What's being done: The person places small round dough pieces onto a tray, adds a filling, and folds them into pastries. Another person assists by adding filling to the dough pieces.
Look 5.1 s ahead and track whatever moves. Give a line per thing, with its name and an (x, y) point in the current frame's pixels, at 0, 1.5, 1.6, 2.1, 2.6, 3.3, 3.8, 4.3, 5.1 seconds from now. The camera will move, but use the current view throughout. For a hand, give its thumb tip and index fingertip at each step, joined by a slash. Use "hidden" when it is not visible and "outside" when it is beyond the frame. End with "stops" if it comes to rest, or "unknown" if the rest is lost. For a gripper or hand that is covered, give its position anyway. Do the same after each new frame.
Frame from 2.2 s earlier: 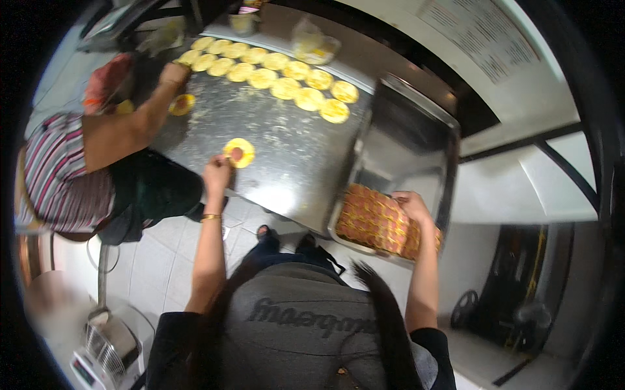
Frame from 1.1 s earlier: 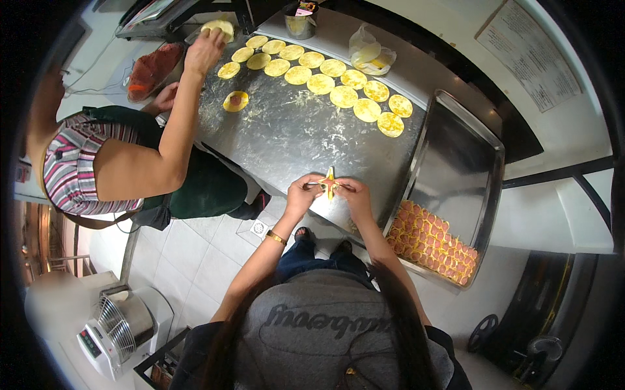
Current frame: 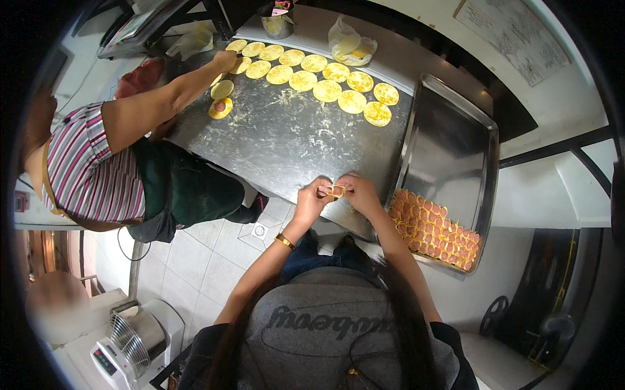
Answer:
yellow dough wrapper with meat filling: (337, 191) (338, 198) (339, 197) (464, 208) (444, 209) (448, 211) hidden hidden hidden
yellow dough wrapper with meat filling: (221, 107) (221, 107) (221, 107) (228, 104) (264, 141) (356, 176) (368, 177) (340, 178) (349, 170)
left hand: (333, 196)/(330, 187) (254, 146)/(252, 146) (238, 137)/(236, 138) (217, 104)/(220, 106) (245, 145)/(253, 142) (330, 175)/(335, 170) (345, 177)/(354, 169) (327, 182)/(334, 171) (337, 179)/(333, 169)
right hand: (342, 192)/(339, 183) (343, 202)/(338, 191) (344, 203)/(339, 191) (461, 213)/(466, 201) (445, 216)/(443, 203) (457, 215)/(446, 203) (439, 186)/(438, 173) (354, 182)/(353, 176) (356, 182)/(356, 172)

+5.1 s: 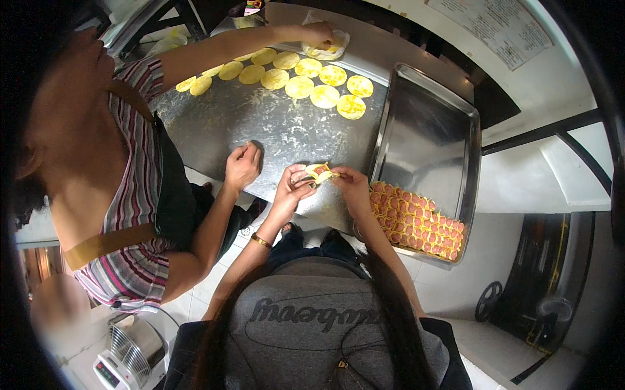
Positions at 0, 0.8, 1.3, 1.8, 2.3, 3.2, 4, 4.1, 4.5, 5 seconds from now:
yellow dough wrapper with meat filling: (320, 173) (322, 189) (325, 191) (325, 190) (325, 188) (435, 188) (432, 204) (432, 203) hidden hidden
left hand: (310, 180)/(306, 170) (320, 197)/(315, 188) (320, 199)/(316, 191) (323, 196)/(317, 189) (320, 195)/(315, 189) (288, 190)/(288, 185) (282, 185)/(280, 182) stops
right hand: (331, 180)/(330, 171) (332, 189)/(325, 181) (331, 190)/(325, 184) (333, 191)/(328, 182) (329, 188)/(325, 179) (430, 192)/(432, 179) (432, 208)/(427, 199) (432, 206)/(426, 197) (426, 202)/(420, 192) (426, 200)/(421, 193)

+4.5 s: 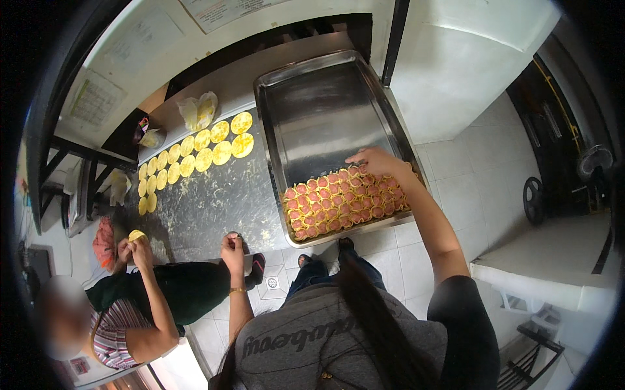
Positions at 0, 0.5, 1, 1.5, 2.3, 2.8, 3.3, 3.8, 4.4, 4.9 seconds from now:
left hand: (237, 237)/(236, 237) (238, 238)/(236, 238) (239, 238)/(237, 239) (241, 238)/(239, 237) (240, 238)/(241, 237) (209, 223)/(210, 223) (225, 227)/(223, 224) (226, 226)/(224, 221) (247, 226)/(244, 221) (247, 226)/(245, 223)
right hand: (360, 170)/(351, 165) (361, 167)/(353, 164) (366, 167)/(348, 160) (371, 156)/(352, 158) (370, 168)/(356, 163) (348, 158)/(329, 151) (267, 219)/(256, 211) (287, 213)/(277, 206) (360, 154)/(354, 150) (356, 161)/(359, 165)

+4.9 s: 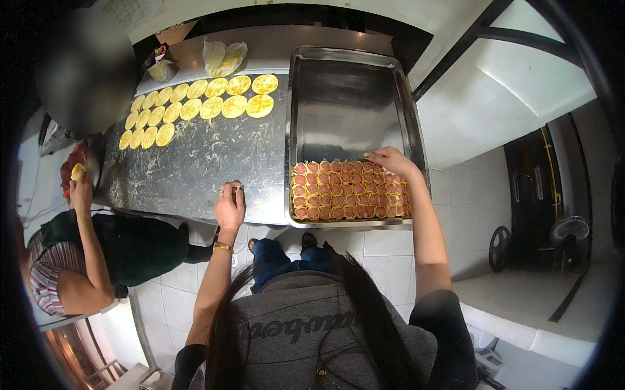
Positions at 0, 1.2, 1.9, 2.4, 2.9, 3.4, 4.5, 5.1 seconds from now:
right hand: (370, 158)/(370, 163) (375, 154)/(373, 163) (381, 160)/(383, 166) (378, 155)/(376, 160) (374, 156)/(372, 162) (378, 157)/(379, 166) (296, 184)/(289, 177) (276, 205)/(272, 187)

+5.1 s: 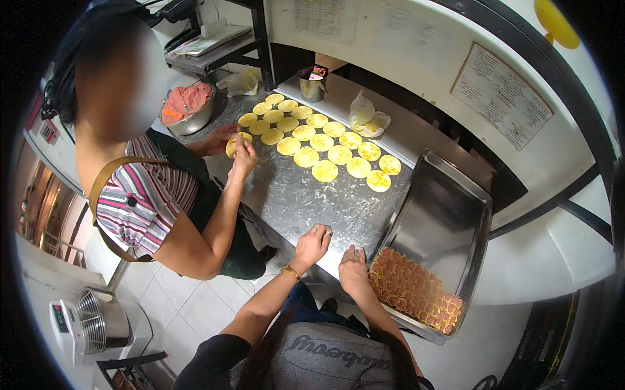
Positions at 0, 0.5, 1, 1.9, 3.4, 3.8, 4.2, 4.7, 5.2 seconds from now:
round yellow dough wrapper: hidden hidden hidden hidden (283, 198) (291, 201) (293, 203) (291, 184) (245, 131)
round yellow dough wrapper: hidden hidden hidden hidden hidden hidden hidden (264, 193) (234, 195)
left hand: (328, 235)/(327, 231) (328, 235)/(327, 233) (307, 229)/(304, 220) (299, 215)/(303, 213) (273, 195)/(272, 189) (282, 206)/(282, 204) (285, 208)/(286, 206) (259, 197)/(261, 194) (229, 200)/(232, 199)
right hand: (345, 266)/(350, 250) (346, 265)/(350, 250) (361, 236)/(359, 229) (367, 228)/(371, 219) (335, 201)/(336, 197) (289, 209)/(290, 204) (294, 208)/(294, 206) (301, 182)/(303, 178) (252, 137)/(257, 125)

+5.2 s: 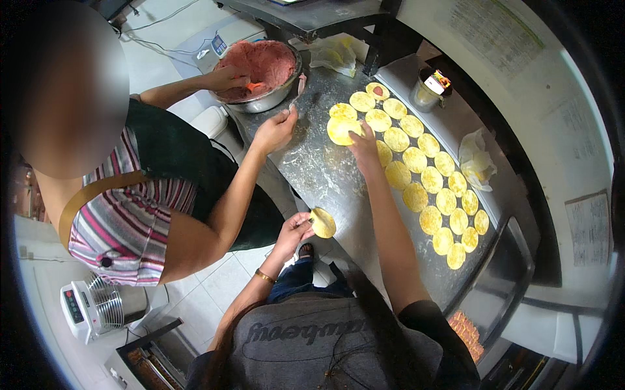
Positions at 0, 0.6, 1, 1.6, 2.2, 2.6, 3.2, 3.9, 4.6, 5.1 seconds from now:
round yellow dough wrapper: (343, 131) (329, 130) stops
round yellow dough wrapper: (323, 222) (322, 200) (347, 205) (350, 186) (344, 151) stops
round yellow dough wrapper: hidden hidden hidden (333, 201) (338, 185) (364, 159) (361, 168) stops
small stack of yellow dough wrappers: hidden hidden hidden hidden hidden hidden hidden (470, 168) (414, 225) (374, 238)
left hand: (309, 221)/(313, 218) (314, 200)/(317, 195) (341, 207)/(341, 202) (321, 209)/(321, 206) (324, 183)/(327, 180) (335, 174)/(336, 162) (340, 186)/(340, 168) (374, 240)/(373, 230) (393, 218)/(403, 211) (360, 225)/(373, 213)
right hand: (350, 140)/(357, 123) (337, 155)/(337, 141) (353, 211)/(353, 205) (358, 184)/(358, 177) (356, 171)/(360, 159) (373, 162)/(375, 153) (382, 181)/(384, 171) (477, 177)/(477, 172) (418, 229)/(422, 220) (382, 246)/(380, 242)

